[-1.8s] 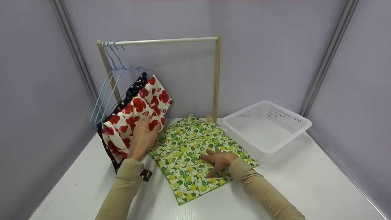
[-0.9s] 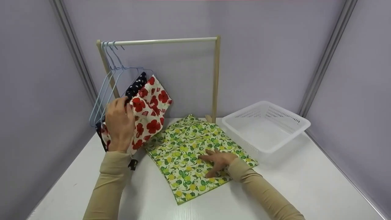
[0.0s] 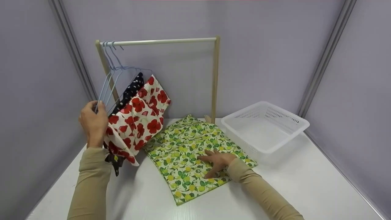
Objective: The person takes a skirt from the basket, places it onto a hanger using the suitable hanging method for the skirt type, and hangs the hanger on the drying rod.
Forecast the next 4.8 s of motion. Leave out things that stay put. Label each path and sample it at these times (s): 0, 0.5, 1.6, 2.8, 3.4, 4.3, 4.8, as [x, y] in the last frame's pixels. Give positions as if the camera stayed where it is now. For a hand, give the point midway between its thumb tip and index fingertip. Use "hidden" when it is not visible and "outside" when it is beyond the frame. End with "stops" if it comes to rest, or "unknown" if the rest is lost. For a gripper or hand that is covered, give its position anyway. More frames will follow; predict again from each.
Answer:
light blue wire hanger: [107, 90] [108, 86] [107, 91] [71, 84] [157, 122] [174, 150] [180, 152]
left hand: [98, 101] [92, 100] [90, 106] [45, 116] [136, 134] [161, 143] [168, 135]

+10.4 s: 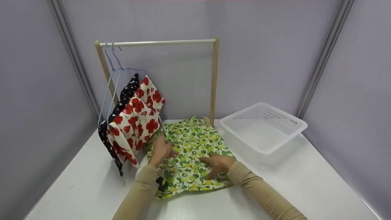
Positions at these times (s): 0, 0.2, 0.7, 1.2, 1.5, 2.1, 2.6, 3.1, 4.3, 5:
green and yellow lemon-print skirt: [189, 156] [190, 156] [190, 155] [190, 155] [190, 155] [190, 155] [189, 156] [188, 157] [187, 158] [197, 148]
light blue wire hanger: [173, 153] [175, 153] [181, 151] [186, 151] [187, 151] [188, 150] [190, 148] [192, 148] [194, 145] [197, 124]
left hand: [170, 140] [172, 139] [176, 136] [180, 133] [184, 134] [181, 142] [166, 163] [164, 161] [164, 154] [182, 145]

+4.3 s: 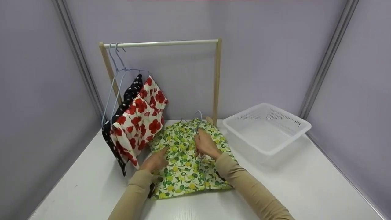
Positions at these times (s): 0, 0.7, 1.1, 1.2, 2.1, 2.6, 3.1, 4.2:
green and yellow lemon-print skirt: [190, 158] [200, 149] [205, 141] [205, 141] [206, 129] [210, 129] [207, 129] [206, 135]
light blue wire hanger: [197, 145] [199, 124] [204, 118] [205, 118] [211, 107] [213, 106] [211, 104] [202, 101]
left hand: [167, 154] [184, 145] [207, 160] [209, 163] [213, 154] [204, 152] [206, 147] [200, 125]
right hand: [194, 131] [195, 113] [200, 105] [200, 105] [207, 92] [208, 93] [209, 93] [198, 96]

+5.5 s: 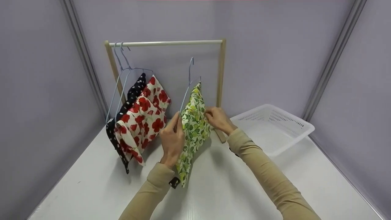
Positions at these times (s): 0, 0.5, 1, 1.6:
green and yellow lemon-print skirt: [194, 130] [190, 132] [185, 134] hidden
light blue wire hanger: [189, 98] [184, 99] [179, 98] hidden
left hand: [179, 116] [173, 115] [165, 117] unknown
right hand: [204, 114] [212, 130] [216, 144] unknown

